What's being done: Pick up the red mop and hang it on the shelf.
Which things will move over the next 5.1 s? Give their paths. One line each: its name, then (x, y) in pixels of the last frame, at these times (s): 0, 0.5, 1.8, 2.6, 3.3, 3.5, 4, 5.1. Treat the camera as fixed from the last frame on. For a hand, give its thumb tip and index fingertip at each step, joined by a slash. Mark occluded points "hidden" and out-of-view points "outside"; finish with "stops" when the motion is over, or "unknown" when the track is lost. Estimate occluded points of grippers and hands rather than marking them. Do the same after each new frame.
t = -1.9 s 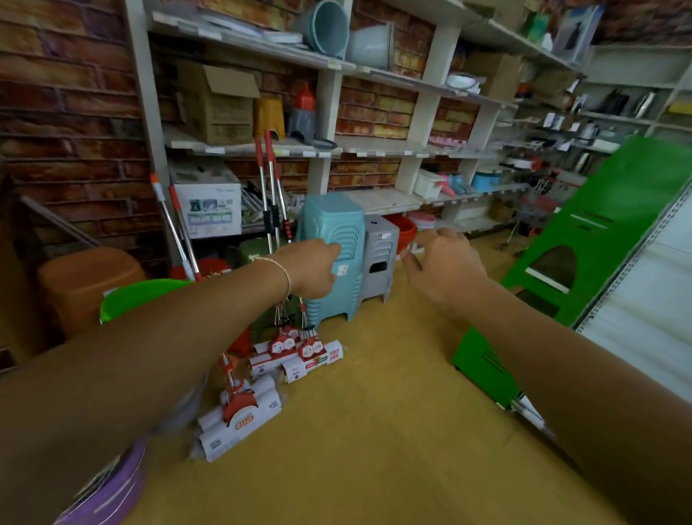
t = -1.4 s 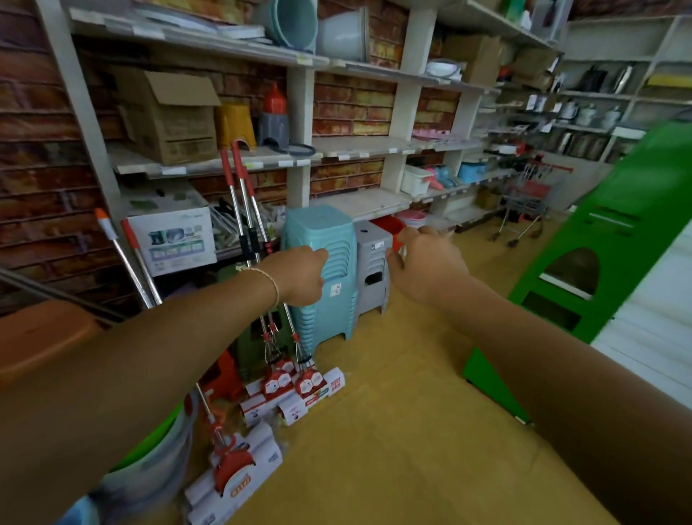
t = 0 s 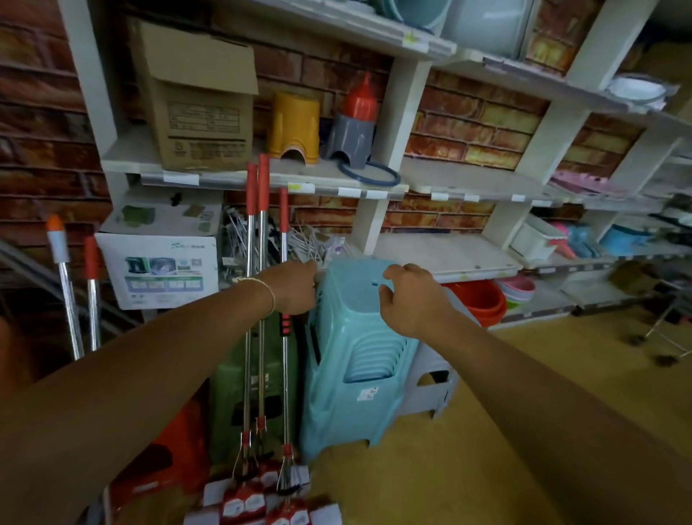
red mop with red-and-black ribbed grip: (285, 323) (285, 323) (286, 324) (305, 364) (329, 393) (337, 407) (318, 441) outside
left hand: (312, 289)/(314, 276) (285, 257)/(286, 249) (283, 278)/(277, 265) (320, 302)/(309, 312) (348, 336)/(342, 340) (354, 353)/(351, 358) (335, 398)/(330, 398) outside
right hand: (382, 284)/(389, 274) (331, 250)/(335, 247) (284, 244)/(278, 237) (316, 273)/(310, 264) (346, 295)/(347, 300) (360, 311)/(367, 311) (331, 356)/(336, 354) outside

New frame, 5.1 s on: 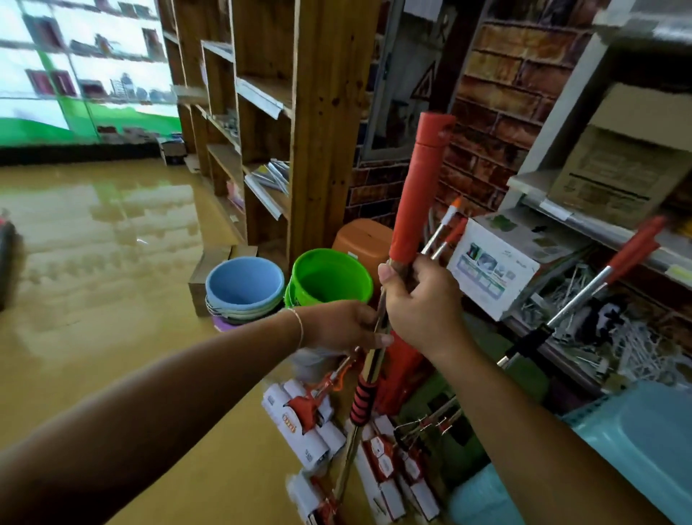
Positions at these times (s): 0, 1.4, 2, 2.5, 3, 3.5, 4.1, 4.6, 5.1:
red mop with red-and-black ribbed grip: (363, 401) outside outside outside outside outside outside outside outside
left hand: (396, 342)/(384, 344) outside/(2, 198) outside outside outside outside outside outside outside
right hand: (381, 267)/(386, 277) outside outside outside outside outside outside outside outside

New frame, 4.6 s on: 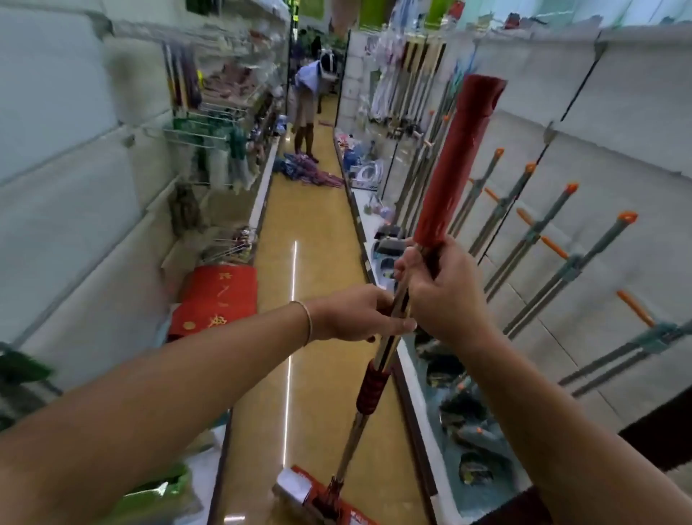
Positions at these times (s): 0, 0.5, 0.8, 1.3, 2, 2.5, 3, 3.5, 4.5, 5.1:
red mop with red-and-black ribbed grip: (372, 388) (327, 353) (310, 358) (274, 365) (284, 280) (285, 211) (241, 147) (196, 106) (166, 54) (124, 54)
left hand: (414, 324)/(406, 330) (358, 276)/(356, 287) (338, 272)/(335, 283) (284, 253)/(289, 266) (294, 187)/(282, 206) (286, 130)/(288, 141) (239, 55)/(231, 68) (186, 24)/(176, 26) outside outside
right hand: (403, 247)/(401, 243) (339, 210)/(339, 211) (304, 203)/(307, 209) (235, 177)/(238, 183) (268, 117)/(269, 124) (269, 65)/(269, 77) outside outside outside outside

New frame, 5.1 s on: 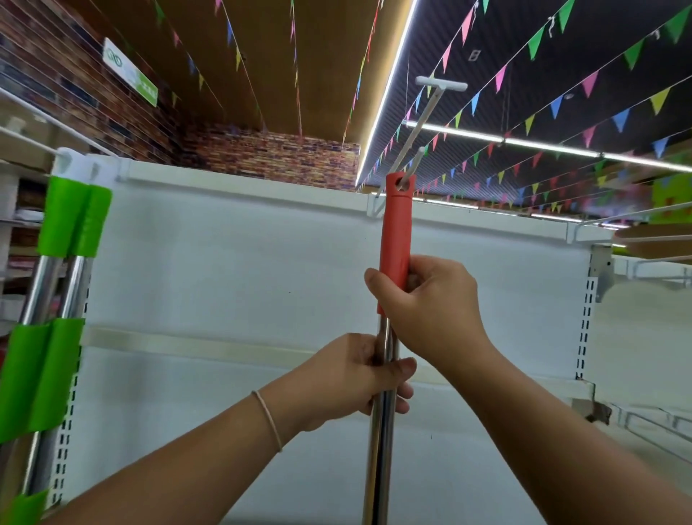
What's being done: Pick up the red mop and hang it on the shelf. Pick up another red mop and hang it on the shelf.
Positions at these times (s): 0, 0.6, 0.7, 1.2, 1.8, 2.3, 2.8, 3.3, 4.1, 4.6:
red mop with red-and-black ribbed grip: (376, 503) (359, 477) (356, 472) (346, 471) (346, 497) (351, 503) (348, 522) hidden hidden hidden
left hand: (416, 361)/(405, 371) (388, 326)/(382, 354) (385, 325)/(380, 352) (376, 321)/(374, 344) (376, 335)/(375, 341) (309, 383)/(311, 380) (161, 431)/(162, 406) outside unknown
right hand: (370, 267)/(383, 289) (362, 271)/(373, 285) (361, 270)/(370, 283) (357, 270)/(365, 282) (360, 275)/(369, 291) (357, 289)/(368, 304) (308, 391)/(319, 333) outside unknown

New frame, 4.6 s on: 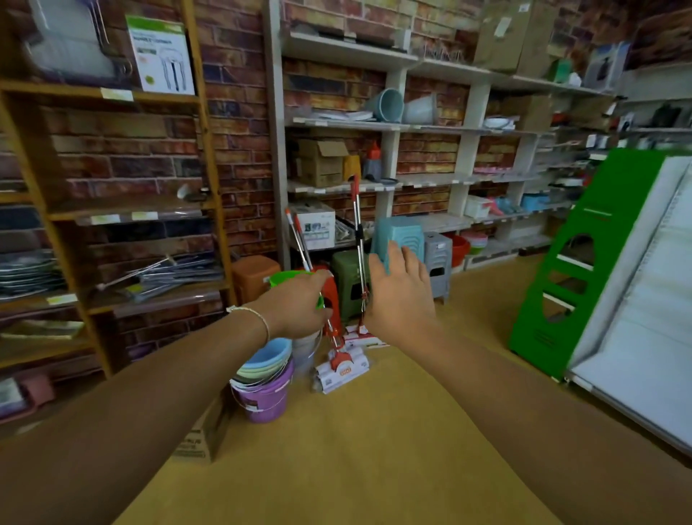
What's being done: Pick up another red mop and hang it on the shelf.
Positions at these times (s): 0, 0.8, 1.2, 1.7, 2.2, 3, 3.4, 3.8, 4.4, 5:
left hand: (333, 309)/(328, 269) (368, 251)/(367, 232) (365, 222)/(364, 209) (381, 218)/(380, 209) (391, 206)/(388, 202) (371, 197)/(371, 197) (365, 204)/(365, 203) (365, 208)/(365, 208) (359, 221)/(359, 221) (355, 225)/(354, 226)
right hand: (364, 304)/(375, 248) (389, 239)/(394, 214) (387, 212)/(393, 193) (397, 209)/(401, 195) (412, 201)/(416, 196) (393, 193)/(395, 188) (381, 200)/(381, 197) (376, 208)/(372, 204) (370, 216)/(363, 212) (364, 221)/(356, 216)

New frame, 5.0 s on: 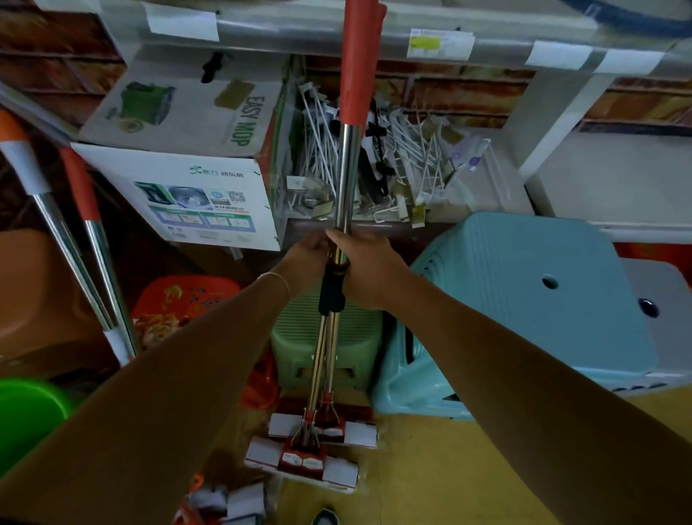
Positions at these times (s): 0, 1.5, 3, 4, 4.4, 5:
red mop with black foam grip: (333, 288) (272, 391) outside hidden hidden hidden
left hand: (321, 251)/(327, 245) (286, 345)/(284, 328) outside unknown
right hand: (346, 278)/(332, 224) (246, 290)/(255, 294) unknown

